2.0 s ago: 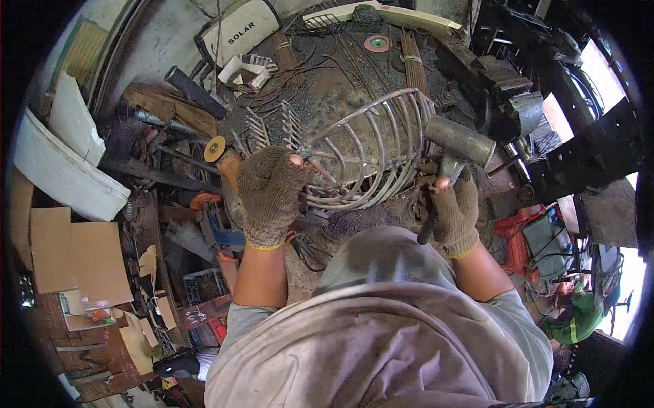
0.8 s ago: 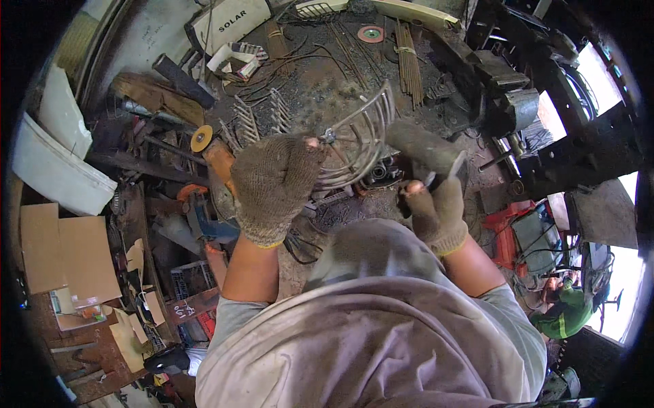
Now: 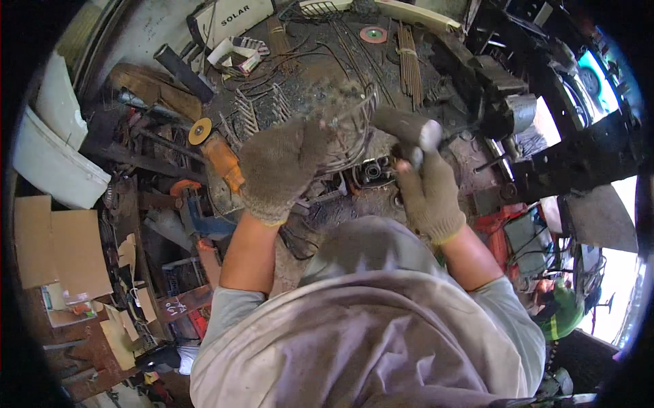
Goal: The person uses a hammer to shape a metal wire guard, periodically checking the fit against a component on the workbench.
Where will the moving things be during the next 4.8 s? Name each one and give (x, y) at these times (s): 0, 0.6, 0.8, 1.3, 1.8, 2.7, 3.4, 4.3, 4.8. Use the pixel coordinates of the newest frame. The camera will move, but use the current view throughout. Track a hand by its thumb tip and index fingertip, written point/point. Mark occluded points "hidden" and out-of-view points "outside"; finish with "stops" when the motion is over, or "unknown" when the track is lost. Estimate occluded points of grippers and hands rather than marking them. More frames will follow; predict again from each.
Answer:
curved metal wire guard: (345, 133) (341, 142) (337, 142) (342, 144) (343, 148) (351, 147) (346, 135) (333, 138) (347, 143)
steel hammer with pipe handle: (411, 143) (413, 162) (415, 159) (413, 166) (406, 167) (430, 167) (406, 151) (424, 144) (444, 135)
left hand: (325, 143)/(311, 156) (290, 108)/(298, 118) (260, 108)/(276, 112) (273, 110)/(289, 113) (296, 125)/(299, 124) (332, 137)/(323, 123) (324, 121)/(314, 112) (298, 123)/(291, 118) (281, 126)/(284, 124)
right hand: (397, 178)/(407, 154) (400, 177)/(406, 149) (405, 174)/(408, 149) (405, 181)/(411, 161) (398, 185)/(406, 164) (400, 190)/(404, 157) (400, 166)/(402, 135) (407, 159)/(410, 132) (429, 142)/(429, 136)

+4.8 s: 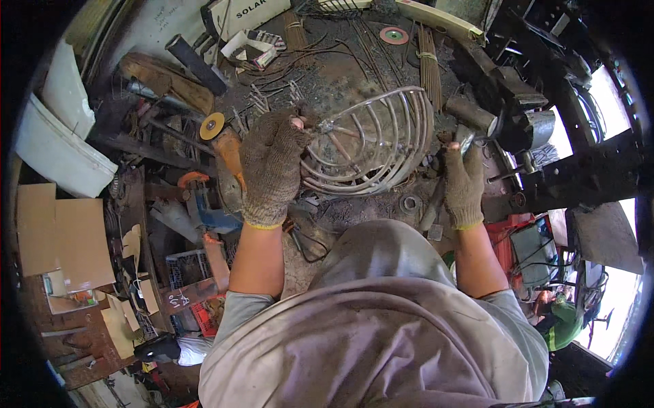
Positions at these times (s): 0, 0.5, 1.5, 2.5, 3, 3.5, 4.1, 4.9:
curved metal wire guard: (368, 141) (379, 140) (409, 150) (411, 141) (407, 141) (405, 132) (393, 133) (391, 133)
steel hammer with pipe handle: (464, 137) (472, 143) (463, 160) (449, 129) (447, 118) (445, 107) (443, 127) (434, 160)
left hand: (299, 120)/(302, 118) (308, 123)/(308, 121) (372, 159)/(371, 139) (382, 192)/(388, 176) (358, 157)/(383, 152) (353, 156)/(384, 141) (369, 166)/(364, 141) (351, 151)/(342, 141)
right hand: (449, 143)/(448, 135) (457, 148)/(458, 141) (471, 137)/(455, 135) (438, 97)/(423, 99) (427, 85)/(420, 94) (430, 78)/(419, 85) (438, 99)/(424, 99) (437, 117)/(418, 109)

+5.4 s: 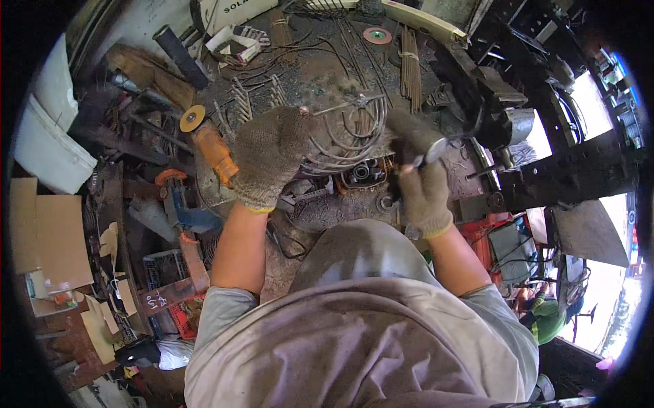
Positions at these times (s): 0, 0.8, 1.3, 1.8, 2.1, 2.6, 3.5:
steel hammer with pipe handle: (415, 151) (432, 163) (407, 165) (422, 172) (478, 179) (482, 179) (408, 148)
left hand: (302, 116)/(297, 118) (283, 116)/(286, 111) (298, 119)/(301, 112) (312, 120)/(306, 116) (305, 123)/(298, 114) (299, 125)/(295, 122) (311, 122)/(305, 117)
right hand: (408, 159)/(406, 142) (413, 182)/(412, 159) (401, 187)/(400, 144) (392, 176)/(392, 166) (442, 199)/(434, 148) (401, 184)/(402, 141) (393, 180)/(400, 152)

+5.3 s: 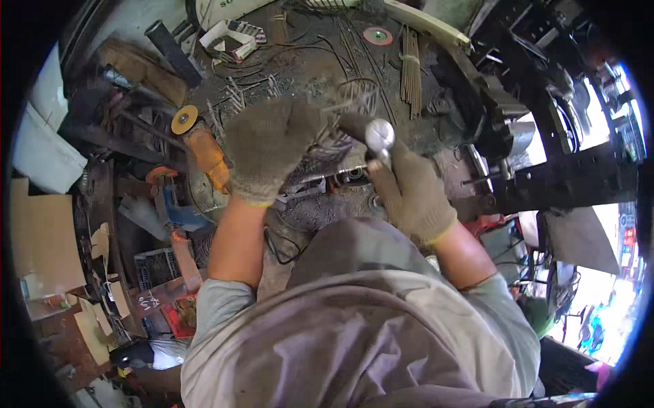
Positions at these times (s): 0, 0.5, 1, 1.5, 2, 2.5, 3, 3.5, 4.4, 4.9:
curved metal wire guard: (337, 124) (340, 141) (339, 157) (334, 161) (326, 160) (308, 158) (307, 156) (328, 127) (320, 136) (325, 135)
steel hammer with pipe handle: (376, 143) (429, 164) (427, 168) (423, 171) (424, 163) (391, 132) (390, 138) stops
left hand: (300, 120)/(297, 111) (282, 126)/(285, 110) (284, 135)/(293, 120) (275, 132)/(278, 126) (243, 123)/(245, 121) (253, 124)/(259, 117) (282, 110)/(289, 103) (294, 47)/(285, 45) (263, 106)/(278, 107) (268, 105)/(284, 105)
right hand: (387, 179)/(390, 157) (420, 178)/(417, 159) (420, 181)/(414, 169) (416, 183)/(412, 188) (423, 169)/(412, 169) (386, 134)/(395, 122) (383, 109)/(380, 106) (387, 125)/(374, 126) (399, 148)/(376, 139) (385, 185)/(401, 152)

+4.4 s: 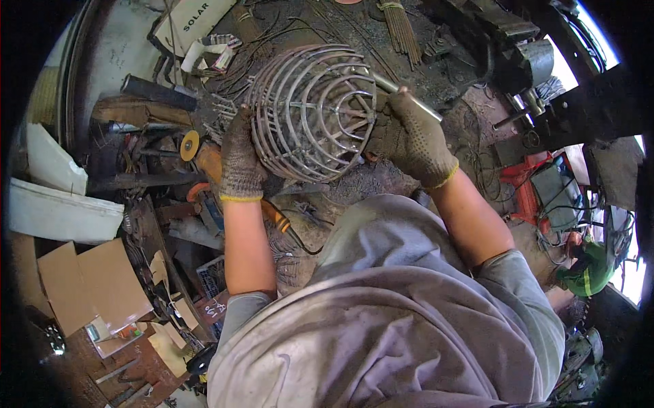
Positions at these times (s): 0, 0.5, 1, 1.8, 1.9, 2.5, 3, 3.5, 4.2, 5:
curved metal wire guard: (312, 112) (316, 110) (321, 113) (318, 119) (317, 121) (321, 119) (332, 112) (333, 111) stops
left hand: (242, 107)/(261, 100) (244, 105)/(265, 96) (246, 104)/(265, 97) (256, 96)/(275, 96) (258, 98)/(279, 98) (265, 93)/(281, 94) (277, 90)/(281, 94) stops
right hand: (387, 101)/(362, 98) (377, 149)/(391, 105) (366, 165)/(381, 102) (400, 143)/(387, 130) (398, 144)/(381, 135) (385, 149)/(368, 151) (390, 141)/(375, 130) (390, 137)/(376, 130) (373, 149)/(367, 137) (360, 145)/(371, 138)

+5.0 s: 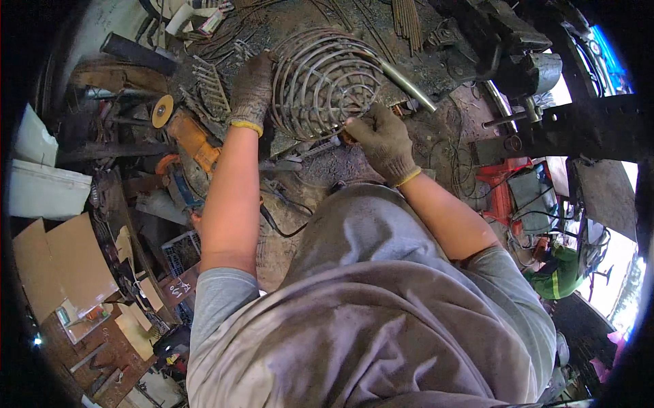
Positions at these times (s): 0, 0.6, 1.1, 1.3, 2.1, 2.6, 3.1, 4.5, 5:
curved metal wire guard: (324, 84) (322, 83) (318, 83) (314, 85) (315, 81) (324, 82) (319, 81) (330, 81) (339, 89)
left hand: (264, 55)/(266, 63) (260, 54)/(266, 60) (262, 55)/(260, 61) (254, 58)/(259, 61) (257, 58)/(254, 59) (266, 55)/(268, 58) (262, 56)/(264, 58) (287, 30)/(297, 41) (297, 42)/(302, 57)
right hand: (347, 123)/(358, 118) (356, 149)/(364, 141) (436, 238)/(437, 237) (442, 253)/(441, 253) (432, 194)/(433, 189) (419, 193)/(422, 195) (413, 194)/(416, 194) (393, 94)/(371, 104) (381, 105)/(356, 113)

